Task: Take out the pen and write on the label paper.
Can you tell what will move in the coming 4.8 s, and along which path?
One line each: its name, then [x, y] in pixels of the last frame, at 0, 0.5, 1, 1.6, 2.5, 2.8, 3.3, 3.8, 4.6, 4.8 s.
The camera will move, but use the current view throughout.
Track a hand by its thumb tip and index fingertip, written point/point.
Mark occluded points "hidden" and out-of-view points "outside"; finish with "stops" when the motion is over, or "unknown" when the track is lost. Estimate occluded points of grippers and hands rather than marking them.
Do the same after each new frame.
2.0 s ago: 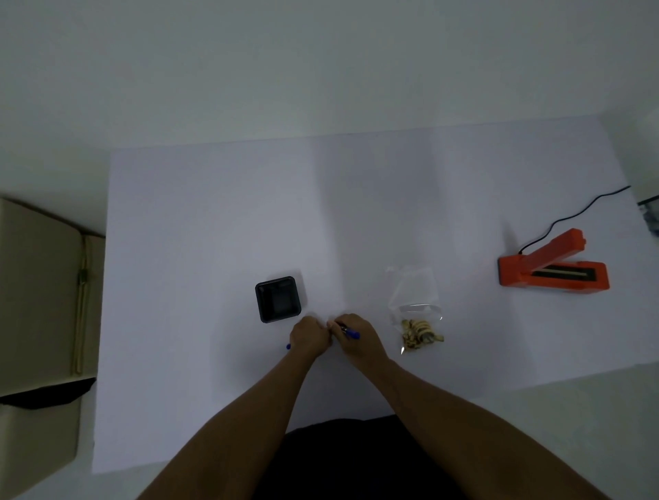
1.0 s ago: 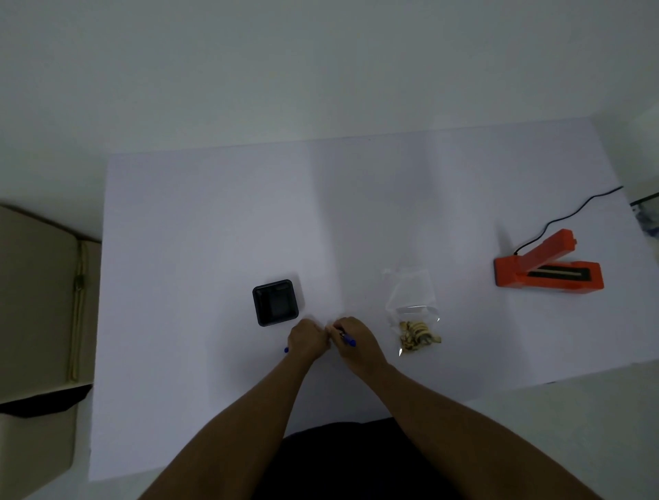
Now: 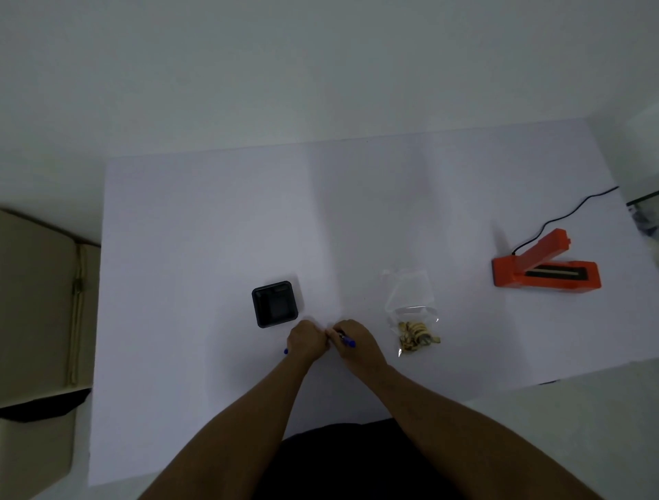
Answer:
blue marker pen: [345, 337] [344, 337] [345, 337] [348, 338] [348, 339] [348, 340] [351, 340] [362, 334] [338, 307] [337, 299]
small blue pen cap: [286, 352] [286, 352] [286, 352] [286, 352] [286, 352] [286, 352] [286, 349] [287, 347] [298, 311] [291, 302]
left hand: [326, 344]/[321, 347] [324, 344]/[320, 347] [325, 340]/[321, 348] [327, 335]/[322, 348] [327, 342]/[321, 347] [324, 347]/[320, 348] [306, 348]/[300, 348] [293, 350]/[283, 341] [288, 310]/[300, 308] [280, 300]/[294, 301]
right hand: [331, 330]/[334, 340] [330, 330]/[335, 341] [333, 329]/[338, 340] [335, 332]/[339, 339] [333, 331]/[338, 344] [331, 330]/[330, 333] [334, 328]/[338, 337] [342, 320]/[340, 326] [327, 284]/[303, 306] [330, 275]/[303, 297]

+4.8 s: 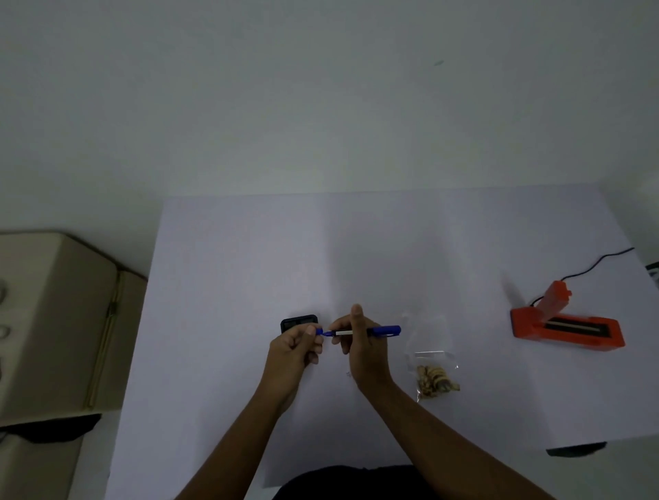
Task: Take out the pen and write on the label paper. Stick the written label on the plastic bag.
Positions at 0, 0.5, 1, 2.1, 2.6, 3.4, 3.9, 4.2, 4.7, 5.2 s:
blue marker pen: [362, 332] [352, 321] [332, 306] hidden [278, 266] [277, 252] stops
small blue pen cap: [319, 332] [319, 328] [308, 324] hidden hidden hidden hidden hidden hidden hidden
black mesh pen holder: [299, 325] [299, 325] [299, 325] [292, 296] [284, 257] stops
small white label: [354, 371] [354, 371] [354, 371] [354, 371] [354, 371] [362, 371] [367, 371] [348, 365] [388, 350] [440, 359]
left hand: [310, 329]/[323, 332] [310, 326]/[324, 333] [299, 317]/[317, 332] [283, 301]/[278, 303] [286, 271]/[267, 255] [367, 367]/[353, 370] [356, 365]/[353, 373] [342, 354]/[341, 360] [384, 350]/[387, 346] [437, 361]/[439, 364]
right hand: [358, 308]/[332, 328] [338, 302]/[322, 323] [315, 291]/[307, 317] [307, 300]/[308, 303] [296, 264]/[297, 269] [376, 377]/[366, 365] [377, 379]/[367, 365] [363, 373]/[356, 364] [391, 355]/[390, 347] [446, 361]/[442, 361]

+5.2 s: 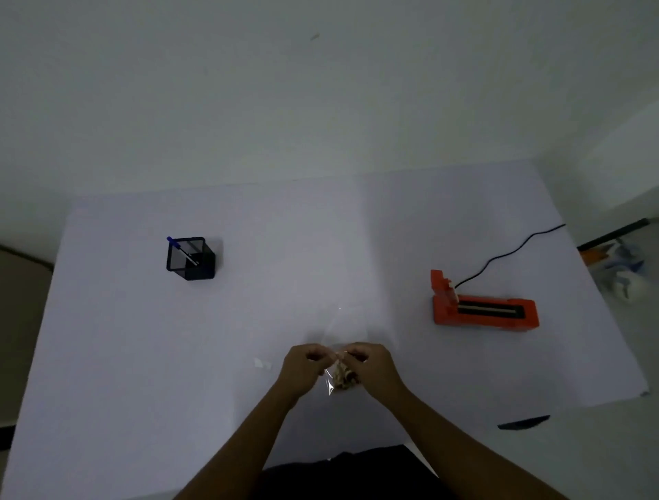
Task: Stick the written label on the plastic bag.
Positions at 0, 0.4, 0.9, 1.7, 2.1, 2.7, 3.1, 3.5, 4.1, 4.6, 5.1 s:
small white label: [338, 354] [344, 345] [343, 342] [344, 339] [345, 340] [349, 340] [352, 339] [348, 339] stops
left hand: [332, 356]/[335, 359] [343, 353]/[342, 355] [338, 342]/[338, 347] [334, 342]/[337, 350] [334, 342]/[337, 347] [336, 341]/[338, 347] [350, 335]/[335, 341] [338, 337]/[331, 344] [332, 339]/[330, 341] [337, 338]/[329, 340] [330, 348]/[324, 361]
right hand: [343, 355]/[339, 355] [350, 348]/[348, 351] [348, 340]/[354, 349] [349, 337]/[358, 346] [346, 339]/[356, 346] [357, 339]/[364, 341] [355, 339]/[363, 342] [362, 337]/[364, 339] [360, 341]/[361, 336] [352, 334]/[361, 333] [372, 342]/[378, 347]

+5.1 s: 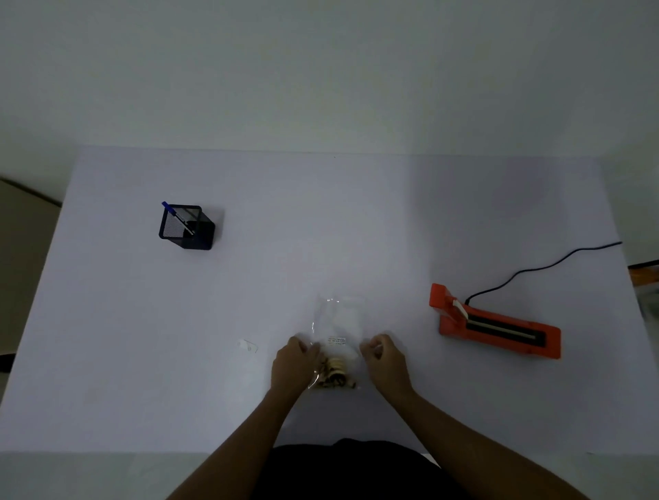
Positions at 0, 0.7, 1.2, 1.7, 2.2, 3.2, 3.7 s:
small white label: [337, 340] [323, 277] [324, 263] stops
clear plastic bag of dried slices: [336, 352] [323, 287] [325, 273] stops
orange heat sealer: [498, 329] [498, 329] [498, 329] [498, 329] [498, 329] [494, 259] [509, 233]
left hand: [318, 343]/[309, 355] [322, 311]/[311, 304] [328, 296]/[317, 292] [370, 323]/[369, 309] [479, 324]/[484, 306] [495, 245]/[464, 263] [505, 215]/[470, 227]
right hand: [364, 344]/[370, 351] [340, 297]/[338, 302] [354, 290]/[350, 294] [406, 355]/[402, 353] [539, 384]/[535, 378] [548, 273]/[540, 268] [555, 255]/[547, 246]

